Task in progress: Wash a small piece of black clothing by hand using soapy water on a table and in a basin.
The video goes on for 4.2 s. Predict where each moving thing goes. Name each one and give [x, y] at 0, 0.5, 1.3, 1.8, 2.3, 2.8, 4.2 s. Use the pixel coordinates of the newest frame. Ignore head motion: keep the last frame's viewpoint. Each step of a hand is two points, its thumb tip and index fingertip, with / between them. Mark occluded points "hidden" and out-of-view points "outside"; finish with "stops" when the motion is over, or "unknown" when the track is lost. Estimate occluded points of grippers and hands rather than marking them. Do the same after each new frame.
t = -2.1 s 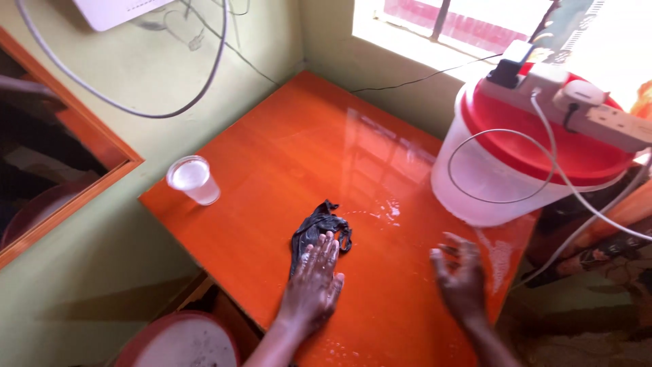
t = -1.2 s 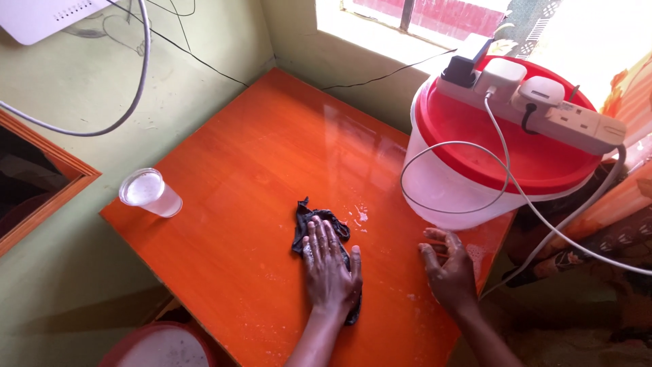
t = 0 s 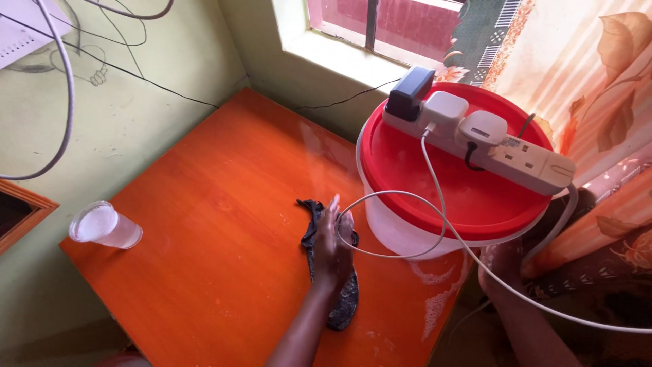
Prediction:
small black cloth: [334, 270] [334, 270] [334, 270] [334, 270] [334, 270] [334, 270] [387, 212]
white bucket with red lid: [453, 178] [443, 181] [407, 156] [367, 129] [336, 108] [331, 106] [323, 107]
white power strip with plugs: [476, 145] [469, 151] [434, 120] [383, 90] [346, 71] [339, 69] [333, 75]
left hand: [349, 214]/[335, 197] [349, 160]/[369, 146] [327, 116]/[346, 104] [287, 95]/[302, 88] [259, 72]/[279, 67] [257, 72]/[275, 69] [375, 240]/[362, 208]
right hand: [487, 223]/[477, 217] [523, 208]/[505, 196] [506, 150]/[478, 132] [454, 124]/[434, 110] [414, 103]/[401, 94] [401, 105]/[394, 98] [362, 196]/[375, 165]

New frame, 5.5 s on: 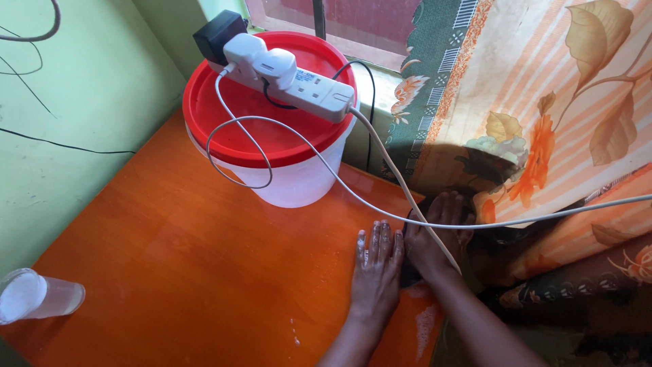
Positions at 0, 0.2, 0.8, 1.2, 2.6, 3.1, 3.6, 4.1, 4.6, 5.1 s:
small black cloth: [420, 245] [422, 246] [410, 270] [411, 275] [401, 287] [397, 287] [396, 293] [390, 299] [394, 306] [389, 314]
left hand: [391, 267]/[397, 231] [390, 267]/[397, 232] [380, 269]/[388, 236] [382, 273]/[393, 239] [378, 292]/[398, 265] [376, 290]/[400, 267] [381, 295]/[400, 270] [363, 307]/[387, 283] [360, 317]/[377, 291] [349, 328]/[366, 300]
right hand: [415, 214]/[444, 194] [419, 218]/[461, 206] [435, 237]/[471, 237] [438, 246]/[461, 249] [408, 264]/[448, 251] [409, 259]/[464, 263] [410, 269]/[441, 276] [397, 288]/[419, 296] [385, 303]/[428, 312] [375, 328]/[392, 325]

